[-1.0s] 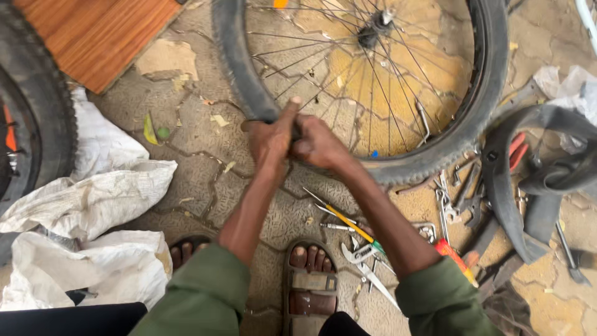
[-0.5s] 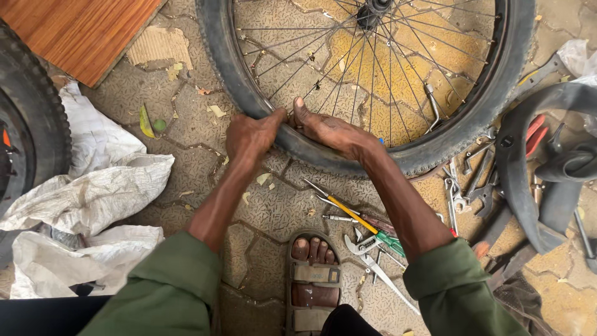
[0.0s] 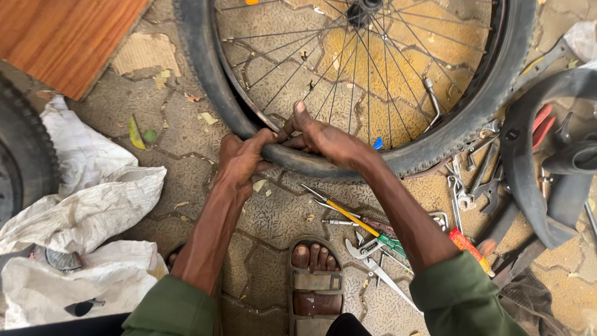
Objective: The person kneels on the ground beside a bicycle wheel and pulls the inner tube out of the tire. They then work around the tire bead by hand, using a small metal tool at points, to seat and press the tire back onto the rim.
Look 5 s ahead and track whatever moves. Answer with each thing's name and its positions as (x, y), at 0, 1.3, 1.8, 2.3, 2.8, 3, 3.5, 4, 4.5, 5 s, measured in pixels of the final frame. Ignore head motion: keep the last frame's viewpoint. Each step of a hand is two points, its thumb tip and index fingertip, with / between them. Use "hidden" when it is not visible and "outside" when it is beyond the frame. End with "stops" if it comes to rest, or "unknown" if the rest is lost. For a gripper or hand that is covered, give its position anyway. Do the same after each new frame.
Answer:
bicycle wheel with gray tire: (359, 39) (355, 82) (356, 75) (360, 71) (358, 68) (357, 70) (359, 70) (359, 73) (358, 75) (359, 70)
green-handled screwdriver with yellow shaft: (364, 225) (364, 225) (364, 225) (371, 226) (356, 202) (355, 208) (353, 213) (367, 201) (366, 206) (359, 216)
left hand: (272, 136)/(269, 134) (273, 159)/(272, 157) (273, 157)/(270, 154) (273, 152)/(272, 149) stops
right hand: (303, 107)/(279, 135) (316, 151)/(316, 146) (321, 179)/(328, 178) (336, 218)/(331, 203) (313, 177)/(304, 162) (314, 179)/(304, 162) (316, 178)/(306, 162) (316, 173)/(306, 164) (315, 175)/(306, 163) (319, 179)/(306, 162)

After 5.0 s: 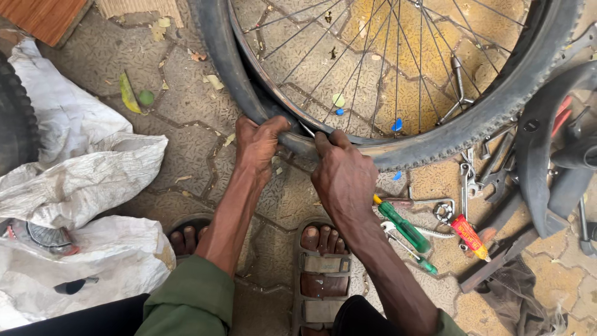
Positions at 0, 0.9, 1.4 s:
bicycle wheel with gray tire: (387, 37) (387, 3) outside
green-handled screwdriver with yellow shaft: (376, 199) (376, 215) (376, 223)
left hand: (286, 125)/(282, 123) (290, 106)/(265, 110) (300, 122)/(274, 70)
right hand: (331, 156)/(318, 137) (326, 166)/(356, 147) (325, 147)/(337, 135)

